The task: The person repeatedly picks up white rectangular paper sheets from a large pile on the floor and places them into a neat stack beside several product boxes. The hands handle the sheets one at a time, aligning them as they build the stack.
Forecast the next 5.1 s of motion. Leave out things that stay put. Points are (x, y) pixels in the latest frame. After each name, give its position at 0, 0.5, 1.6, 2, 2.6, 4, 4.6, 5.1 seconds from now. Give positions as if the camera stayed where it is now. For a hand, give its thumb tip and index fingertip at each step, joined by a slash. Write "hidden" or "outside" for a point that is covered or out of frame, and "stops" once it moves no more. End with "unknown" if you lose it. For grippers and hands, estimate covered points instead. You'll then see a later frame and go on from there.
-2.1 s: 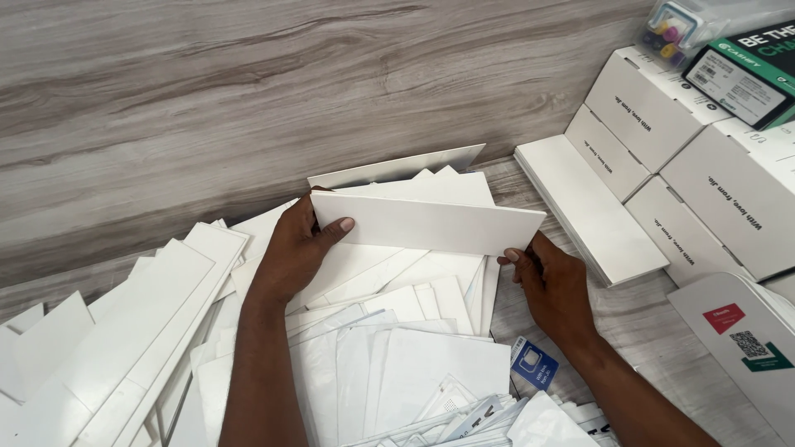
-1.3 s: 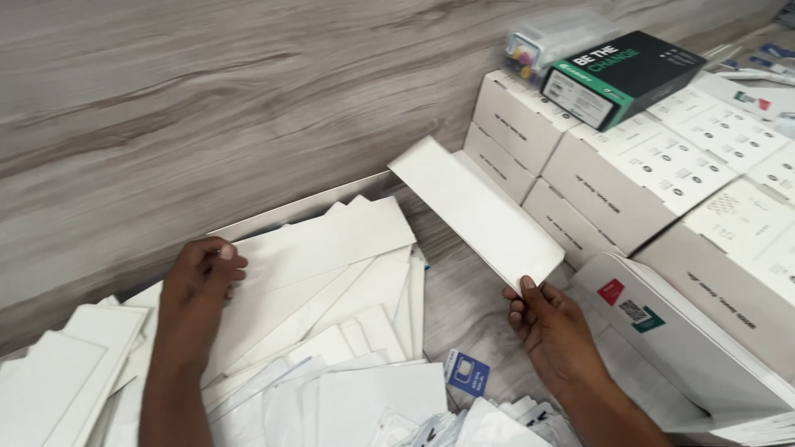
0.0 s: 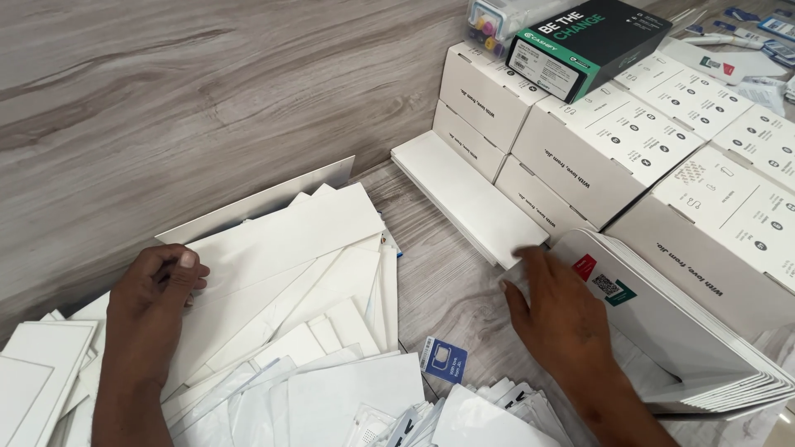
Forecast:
bunch of white rectangular sheets: (470, 196) (466, 194) (449, 188) (429, 210) stops
bunch of white rectangular sheets: (288, 238) (288, 238) (288, 238) (281, 251) (295, 259) (258, 255) (282, 236) (286, 234)
left hand: (194, 252)/(199, 258) (193, 254)/(198, 261) (189, 260)/(162, 259) (240, 297)/(174, 257) (259, 317)/(215, 262) (34, 256)/(48, 279) (191, 260)/(162, 251) (195, 258)/(171, 254)
right hand: (509, 285)/(522, 251) (493, 258)/(491, 238) (447, 229)/(455, 203) (346, 233)/(363, 187) (351, 236)/(373, 182) (350, 248)/(368, 230) (362, 227)/(375, 204) (366, 221)/(374, 214)

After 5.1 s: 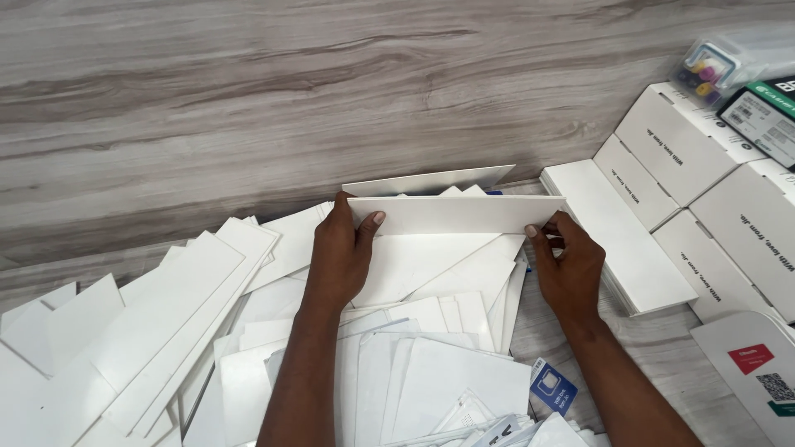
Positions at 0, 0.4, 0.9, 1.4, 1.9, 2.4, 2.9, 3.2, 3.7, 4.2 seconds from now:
bunch of white rectangular sheets: (453, 215) (457, 212) (574, 88) (642, 216) (634, 235) (627, 231) stops
bunch of white rectangular sheets: (429, 181) (429, 181) (429, 181) (429, 181) (429, 181) (429, 181) (429, 181) (429, 181) (432, 175) (435, 222)
left hand: (383, 211)/(359, 202) (377, 204)/(360, 217) (345, 189)/(349, 203) (346, 187)/(358, 213) (350, 188)/(362, 211) (349, 187)/(366, 210) (369, 194)/(366, 211) (376, 209)/(356, 178) (346, 195)/(345, 183) (365, 224)/(353, 208)
right hand: (529, 226)/(536, 222) (536, 222)/(538, 215) (639, 186)/(638, 191) (662, 293)/(656, 300) (671, 310)/(664, 310) (651, 303)/(656, 311) (642, 299)/(654, 327) (598, 288)/(623, 310) (522, 223)/(535, 199) (536, 218)/(525, 199)

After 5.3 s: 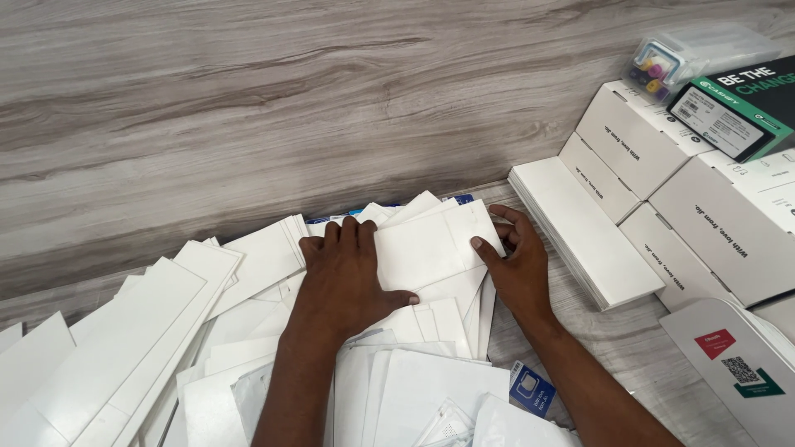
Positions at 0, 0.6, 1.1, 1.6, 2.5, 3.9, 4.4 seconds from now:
bunch of white rectangular sheets: (410, 248) (414, 250) (415, 246) (415, 246) (421, 240) (434, 217) (435, 225)
left hand: (417, 307)/(369, 228) (413, 301)/(378, 226) (414, 300)/(383, 225) (413, 301)/(383, 226) (412, 302)/(382, 213) (310, 204)/(292, 191) (361, 219)/(334, 209)
right hand: (472, 243)/(491, 210) (469, 240)/(492, 207) (466, 240)/(489, 202) (469, 240)/(489, 203) (475, 238)/(506, 184) (501, 239)/(505, 216) (482, 238)/(503, 219)

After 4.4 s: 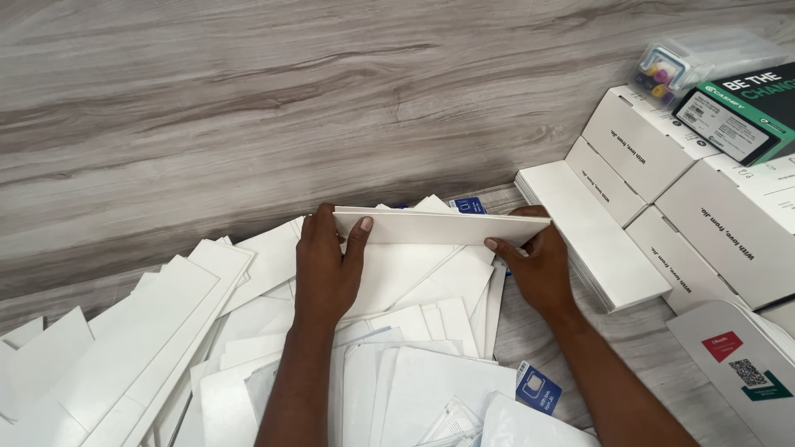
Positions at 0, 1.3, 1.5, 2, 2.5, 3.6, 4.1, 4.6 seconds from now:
bunch of white rectangular sheets: (441, 227) (439, 201) (450, 180) (604, 245) (605, 234) (597, 227) (591, 230) (591, 230)
bunch of white rectangular sheets: (391, 325) (391, 325) (391, 325) (391, 325) (391, 325) (391, 325) (391, 325) (372, 320)
left hand: (368, 220)/(341, 211) (333, 212)/(299, 184) (331, 214)/(305, 189) (346, 218)/(327, 197) (354, 221)/(333, 200) (380, 244)/(366, 235) (393, 232)/(380, 237) (356, 202)/(376, 219)
right hand: (488, 239)/(509, 220) (523, 212)/(529, 194) (544, 189)/(548, 167) (632, 313)/(626, 318) (634, 314)/(636, 304) (622, 296)/(628, 347) (538, 299)/(550, 317) (429, 332)/(432, 298)

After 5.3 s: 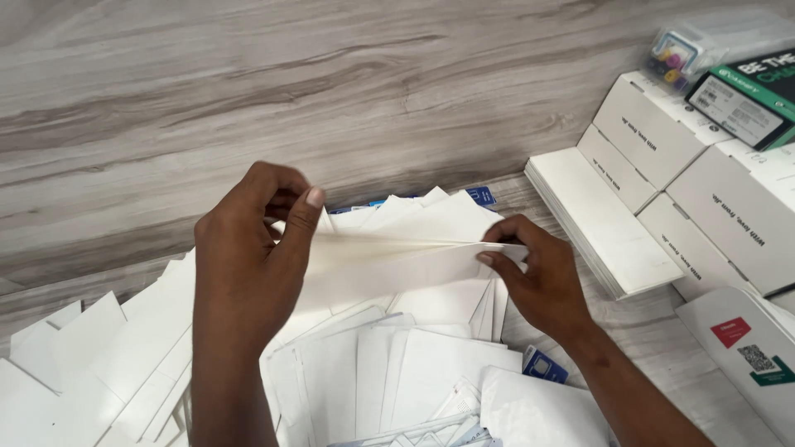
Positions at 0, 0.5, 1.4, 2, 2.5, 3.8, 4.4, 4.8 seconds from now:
bunch of white rectangular sheets: (397, 264) (414, 244) (422, 245) (424, 247) (427, 239) (439, 153) (573, 149) (618, 217)
left hand: (315, 195)/(307, 203) (333, 263)/(313, 228) (351, 260)/(333, 235) (352, 258)/(337, 236) (358, 253)/(343, 233) (315, 211)/(315, 223) (325, 216)/(321, 221) (330, 218)/(326, 219)
right hand: (478, 255)/(487, 240) (502, 249)/(511, 235) (493, 262)/(508, 244) (495, 263)/(519, 248) (505, 259)/(521, 259) (531, 224)/(520, 219) (623, 251)/(614, 252) (652, 283)/(641, 290)

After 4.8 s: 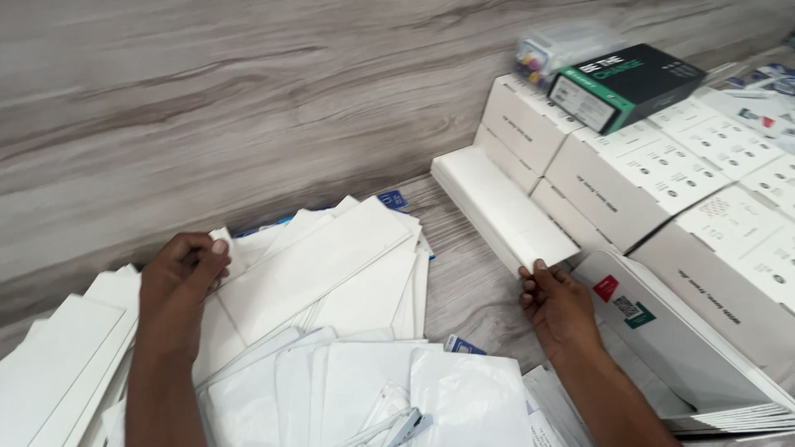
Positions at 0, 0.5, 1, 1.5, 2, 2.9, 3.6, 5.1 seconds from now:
bunch of white rectangular sheets: (314, 269) (314, 269) (314, 269) (314, 269) (314, 269) (320, 255) (319, 240) (341, 232)
left hand: (225, 245)/(223, 247) (224, 245)/(223, 250) (228, 246)/(227, 252) (230, 248)/(226, 253) (277, 266)/(254, 254) (306, 299)/(271, 259) (288, 263)/(274, 269) (221, 278)/(215, 260)
right hand: (537, 262)/(530, 269) (548, 266)/(546, 265) (541, 260)/(543, 269) (541, 263)/(548, 275) (516, 257)/(526, 263) (422, 232)/(423, 230) (392, 223)/(390, 193) (445, 200)/(445, 200)

